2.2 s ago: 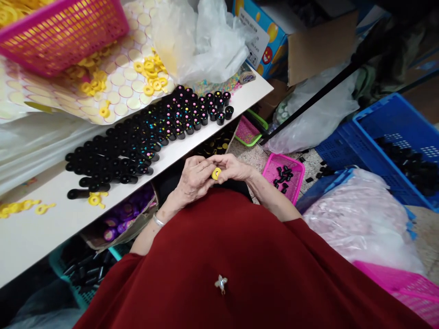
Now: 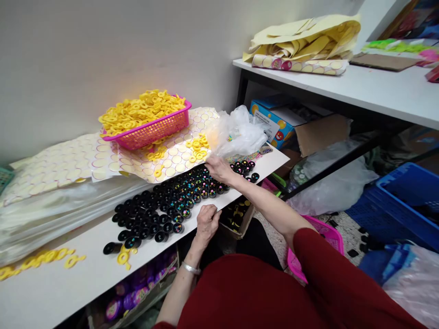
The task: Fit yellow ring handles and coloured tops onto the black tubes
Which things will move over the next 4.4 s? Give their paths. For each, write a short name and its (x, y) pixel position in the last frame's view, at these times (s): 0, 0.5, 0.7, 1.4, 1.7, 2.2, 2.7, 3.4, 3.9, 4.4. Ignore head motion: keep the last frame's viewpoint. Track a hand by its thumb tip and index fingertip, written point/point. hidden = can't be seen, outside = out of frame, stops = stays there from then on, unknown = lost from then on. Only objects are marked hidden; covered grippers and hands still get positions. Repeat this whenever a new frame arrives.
yellow ring handle: hidden (193, 162) (194, 163) (233, 209) (242, 207) (252, 189) (240, 207) (218, 205) (218, 206) (221, 207)
black tube: hidden hidden hidden hidden (254, 181) (250, 181) (233, 200) (218, 210) stops
left hand: (220, 210)/(220, 210) (220, 211)/(219, 211) (220, 211)/(219, 210) (233, 214)/(232, 211) (241, 205)/(238, 208) (249, 192)/(246, 182) (234, 203)/(231, 200) (218, 211)/(219, 205) (217, 212)/(218, 206) (217, 202)/(219, 201)
right hand: (206, 165)/(206, 167) (199, 158)/(195, 156) (198, 156)/(194, 155) (235, 209)/(233, 208) (239, 211)/(236, 205) (249, 191)/(250, 188) (238, 211)/(236, 207) (217, 208)/(213, 206) (218, 208)/(214, 207) (216, 206)/(216, 204)

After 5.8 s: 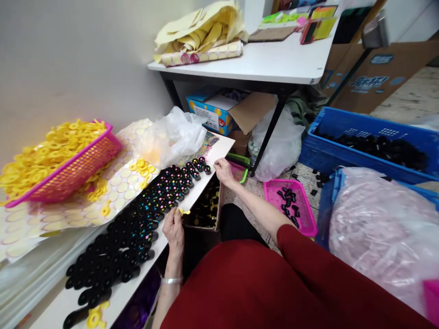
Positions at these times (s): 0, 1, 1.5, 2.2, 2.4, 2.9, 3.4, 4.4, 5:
yellow ring handle: (182, 211) (182, 216) (213, 224) (214, 224) (212, 225) (211, 222) hidden hidden hidden
black tube: (178, 216) (181, 221) (212, 228) (213, 228) (212, 229) (210, 226) hidden hidden hidden
left hand: (179, 210)/(177, 206) (189, 215)/(184, 212) (216, 222)/(215, 218) (216, 226)/(218, 226) (217, 225)/(217, 224) (215, 223)/(214, 218) (206, 217)/(206, 209) (213, 171)/(208, 171) (213, 169)/(211, 172)
right hand: (214, 165)/(212, 167) (188, 219)/(189, 221) (214, 230)/(204, 211) (212, 230)/(206, 220) (209, 230)/(205, 220) (207, 224)/(204, 216) (213, 160)/(210, 161) stops

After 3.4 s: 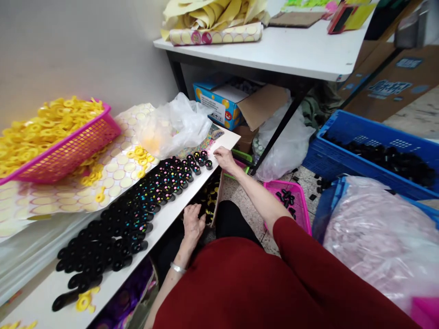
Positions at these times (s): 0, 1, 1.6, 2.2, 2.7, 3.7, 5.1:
black tube: (209, 164) (209, 164) (210, 166) (210, 166) (210, 166) (210, 166) (204, 187)
left hand: (203, 213)/(204, 205) (215, 168)/(209, 167) (215, 166)/(212, 167) (213, 166)/(212, 166) (215, 167)/(213, 167) (213, 167)/(213, 167) (210, 186)/(205, 191)
right hand: (216, 156)/(213, 157) (210, 154)/(208, 157) (213, 156)/(211, 157) (211, 164)/(212, 166) (217, 156)/(215, 158) (211, 160)/(210, 164) (220, 159)/(219, 161)

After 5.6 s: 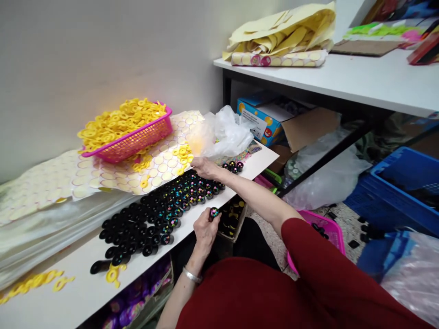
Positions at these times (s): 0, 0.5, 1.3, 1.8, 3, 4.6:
yellow ring handle: hidden (178, 171) (205, 214) (208, 206) (210, 208) (212, 208)
left hand: (219, 212)/(215, 215) (213, 211)/(209, 214) (205, 214)/(205, 213) (200, 208)/(203, 210) (209, 202)/(209, 202) (216, 211)/(211, 202)

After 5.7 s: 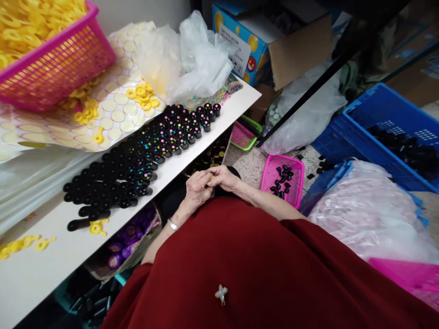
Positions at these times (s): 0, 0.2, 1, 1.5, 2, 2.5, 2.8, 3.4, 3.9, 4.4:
thin black-handled pick tool: hidden (188, 176) hidden hidden hidden hidden hidden (187, 170) (178, 174) (186, 172)
left hand: (213, 183)/(215, 182) (210, 183)/(212, 180) (213, 180)/(213, 175) (214, 183)/(214, 181) (209, 182)/(210, 180) (208, 178)/(208, 175) (208, 176)/(210, 174) (189, 170)/(187, 165) (182, 170)/(181, 168) (189, 170)/(188, 167)
right hand: (209, 186)/(205, 178) (204, 188)/(203, 182) (209, 184)/(203, 175) (208, 190)/(204, 180) (203, 185)/(203, 182) (204, 182)/(201, 176) (202, 178)/(204, 176) (216, 146)/(216, 146) (223, 108)/(221, 108) (218, 116)/(213, 105)

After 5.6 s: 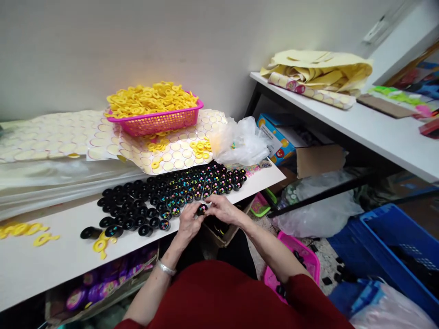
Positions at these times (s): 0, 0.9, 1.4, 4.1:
yellow ring handle: hidden (205, 155) (197, 227) (205, 208)
left hand: (203, 211)/(203, 204) (202, 211)/(203, 202) (204, 226)/(202, 220) (206, 200)/(202, 208)
right hand: (205, 209)/(203, 204) (206, 153)/(205, 155) (204, 225)/(202, 225) (205, 199)/(204, 204)

